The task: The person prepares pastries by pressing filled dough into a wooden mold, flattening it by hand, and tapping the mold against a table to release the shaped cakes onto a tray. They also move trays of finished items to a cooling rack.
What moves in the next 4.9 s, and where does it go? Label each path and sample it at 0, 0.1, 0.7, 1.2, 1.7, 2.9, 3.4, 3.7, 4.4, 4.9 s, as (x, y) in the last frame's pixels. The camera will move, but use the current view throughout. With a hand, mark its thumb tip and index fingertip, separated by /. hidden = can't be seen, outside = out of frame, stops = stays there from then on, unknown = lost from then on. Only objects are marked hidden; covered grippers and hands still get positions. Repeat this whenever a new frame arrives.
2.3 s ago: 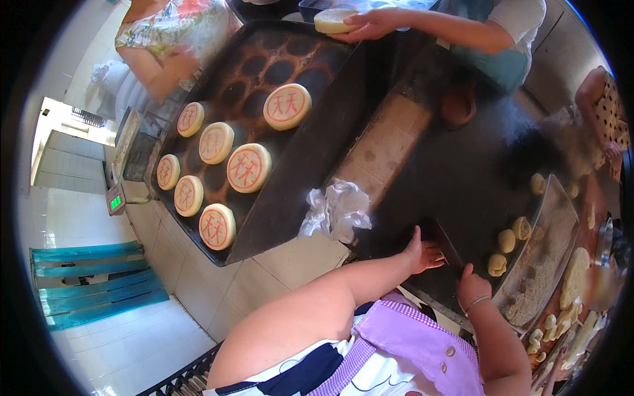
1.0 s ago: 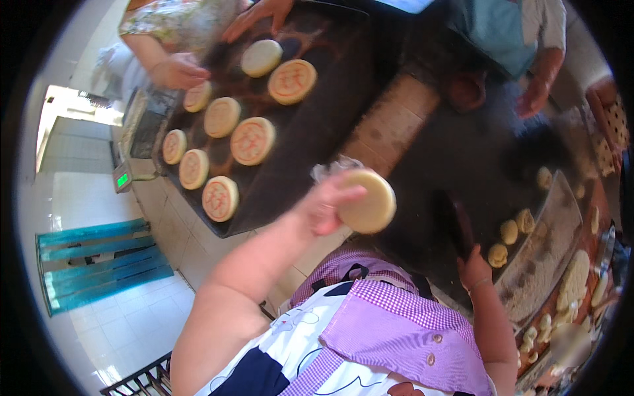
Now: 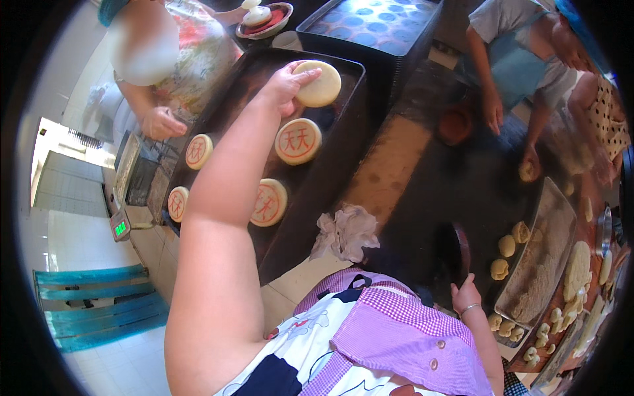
dark wooden pastry mold: (458, 251) (456, 252) (456, 272) (451, 343) (451, 304) (433, 280) (426, 282) (429, 285) (431, 286) (435, 273)
round molded pastry: (317, 83) (324, 80) (331, 80) stops
round filled dough pastry: (499, 269) (499, 269) (499, 269) (497, 268) (440, 262) (456, 289) (447, 277) (453, 288) (451, 289) (446, 278)
left hand: (320, 71)/(313, 65) (328, 67)/(323, 63) (419, 114)/(425, 102) (483, 280)/(503, 257) (428, 270)/(445, 249) (447, 286)/(460, 279) (449, 297)/(463, 283) (467, 272)/(475, 256) (458, 279)/(471, 260) (445, 305)/(461, 292)
right hand: (453, 286)/(468, 277) (452, 286)/(467, 278) (440, 306)/(453, 305) (435, 364)/(444, 364) (442, 330)/(439, 328) (418, 297)/(404, 305) (416, 297)/(402, 308) (418, 298)/(404, 309) (417, 299)/(405, 313) (421, 299)/(412, 308)

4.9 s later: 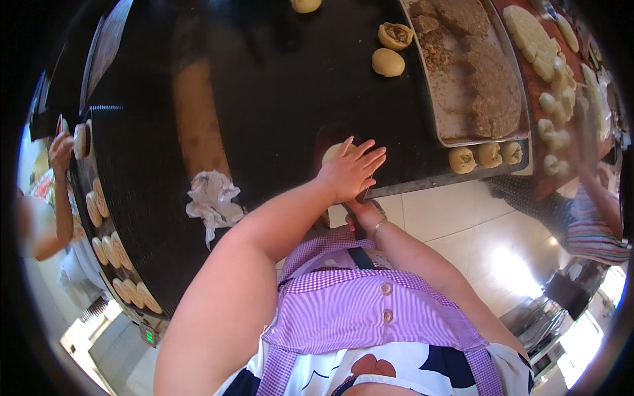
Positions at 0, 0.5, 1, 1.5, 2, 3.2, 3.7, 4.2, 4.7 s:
dark wooden pastry mold: (340, 158) (346, 115) (340, 148) (357, 142) (371, 136) (381, 143) (349, 148) (401, 192) (456, 243)
round filled dough pastry: (339, 159) (342, 134) (340, 169) (167, 235) (87, 209) (99, 213) hidden hidden hidden
left hand: (376, 184)/(384, 156) (281, 188)/(278, 176) (306, 154)/(338, 148) (155, 238)/(156, 219) (80, 214)/(82, 206) (88, 212)/(92, 207) (86, 197)/(81, 195) (330, 157)/(343, 127) (449, 176)/(466, 147)
right hand: (347, 197)/(348, 211) (375, 184)/(390, 163) (383, 185)/(395, 169) (389, 186)/(397, 165) (395, 186)/(406, 163) (397, 190)/(415, 166) (364, 199)/(382, 189) (403, 240)/(415, 229) (443, 279)/(449, 276)

